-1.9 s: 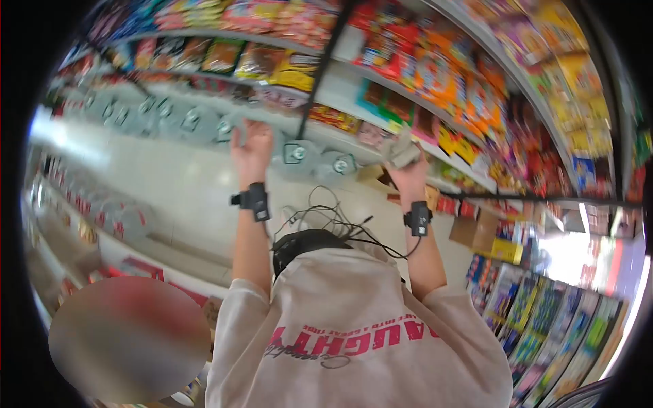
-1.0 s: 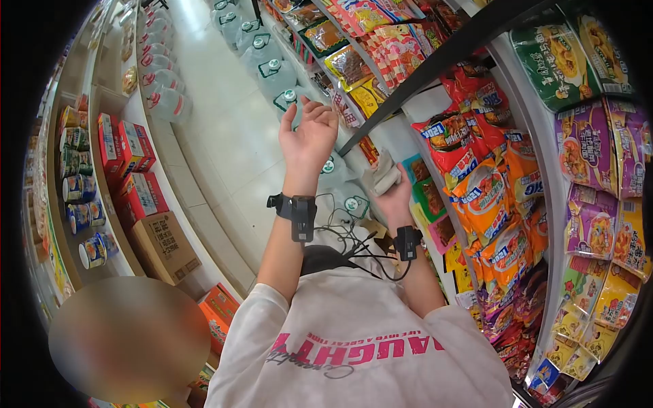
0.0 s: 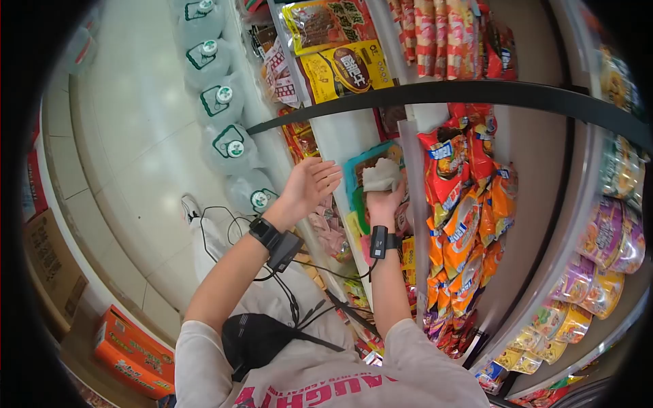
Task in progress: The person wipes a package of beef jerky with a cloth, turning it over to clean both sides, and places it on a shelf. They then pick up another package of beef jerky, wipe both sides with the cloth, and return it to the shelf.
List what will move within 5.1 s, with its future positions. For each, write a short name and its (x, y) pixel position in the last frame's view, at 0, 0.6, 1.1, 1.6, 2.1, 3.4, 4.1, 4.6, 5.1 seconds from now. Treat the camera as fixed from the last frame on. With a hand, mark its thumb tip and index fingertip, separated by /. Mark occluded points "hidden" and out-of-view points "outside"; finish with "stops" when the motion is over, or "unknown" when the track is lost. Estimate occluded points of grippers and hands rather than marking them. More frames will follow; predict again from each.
grey cleaning cloth: (381, 175) (397, 145) (390, 139) (363, 217) (411, 259) outside hidden hidden hidden
large red beef jerky package: (391, 120) (391, 120) (387, 117) (361, 188) (338, 243) outside hidden hidden hidden
left hand: (319, 158)/(336, 162) (358, 172)/(354, 160) (345, 160)/(351, 158) (329, 191)/(338, 192) (250, 358)/(228, 298) outside unknown
right hand: (403, 177)/(394, 165) (405, 147)/(403, 139) (393, 141)/(395, 138) (371, 203)/(362, 196) (438, 269)/(404, 233) outside unknown

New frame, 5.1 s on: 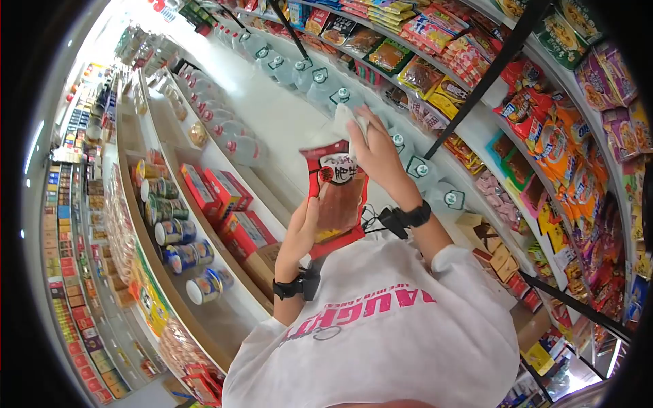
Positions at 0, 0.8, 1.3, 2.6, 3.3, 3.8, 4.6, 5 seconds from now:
grey cleaning cloth: (349, 122) (378, 141) (327, 208) (296, 344) (308, 316) (279, 276) (270, 313) (264, 293)
large red beef jerky package: (336, 196) (334, 102) (344, 147) (334, 278) (323, 251) (302, 294) (285, 282) (297, 274)
left hand: (314, 199)/(326, 199) (299, 99)/(321, 97) (284, 138)/(293, 93) (324, 260)/(339, 273) (340, 218)/(345, 252) (292, 262)/(304, 285) (289, 267)/(289, 278) (313, 257)/(312, 273)
right hand: (349, 127)/(351, 117) (366, 137)/(374, 136) (315, 191)/(330, 188) (304, 331)/(315, 341) (293, 304)/(312, 313) (269, 261)/(287, 297) (276, 322)/(291, 327) (262, 276)/(274, 286)

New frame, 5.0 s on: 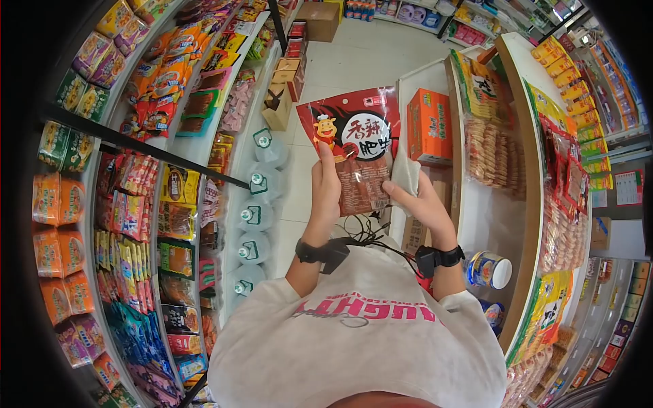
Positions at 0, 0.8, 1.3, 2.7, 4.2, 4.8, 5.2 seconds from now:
grey cleaning cloth: (405, 168) (382, 163) (408, 173) (449, 173) (568, 187) (586, 235) (566, 243)
large red beef jerky package: (355, 151) (319, 141) (348, 156) (395, 131) (541, 141) (562, 147) (558, 153)
left hand: (320, 142)/(347, 143) (318, 146)/(334, 138) (343, 155)/(355, 150) (392, 167)/(395, 156) (504, 141)/(504, 126) (567, 156)/(555, 133) (506, 150)/(505, 154)
right hand: (389, 181)/(391, 168) (390, 183)/(389, 152) (407, 192)/(405, 173) (449, 175)/(446, 163) (568, 180)/(570, 179) (588, 226)/(589, 234) (608, 280)/(611, 278)

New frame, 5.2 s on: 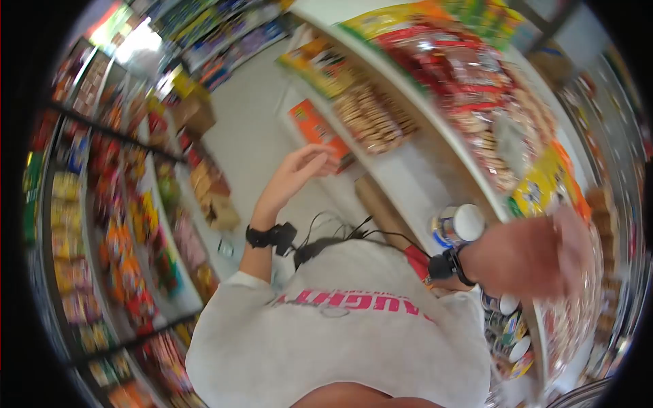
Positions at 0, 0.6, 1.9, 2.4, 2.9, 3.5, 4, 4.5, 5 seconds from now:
large red beef jerky package: (434, 56) (434, 56) (434, 56) (434, 56) (434, 56) (434, 56) (431, 41) (419, 36) (261, 73)
left hand: (322, 155)/(335, 152) (224, 264)/(233, 254) (224, 254)/(232, 246) (228, 222)/(235, 218) (188, 212)/(197, 208) (195, 161)/(206, 159) (212, 129)/(223, 127) (206, 139)/(216, 137) (199, 115)/(237, 113)
right hand: (555, 257)/(566, 244) outside (206, 399)/(210, 350) (267, 162)/(273, 150) (135, 250)/(129, 244) (215, 83)/(214, 75) (408, 20)/(419, 19) (410, 6)/(416, 1) (255, 72)/(241, 64)

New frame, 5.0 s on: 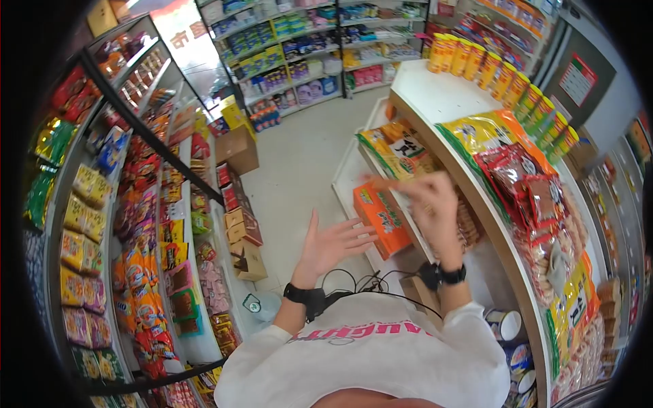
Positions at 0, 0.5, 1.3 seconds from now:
large red beef jerky package: (403, 189) (353, 210) (342, 209)
small red beef jerky package: (543, 200) (543, 200) (516, 180)
left hand: (318, 207)/(366, 222) (336, 219)/(341, 211) (329, 221)/(332, 206)
right hand: (413, 197)/(406, 186) (502, 193)/(529, 180) (536, 199)/(543, 191)

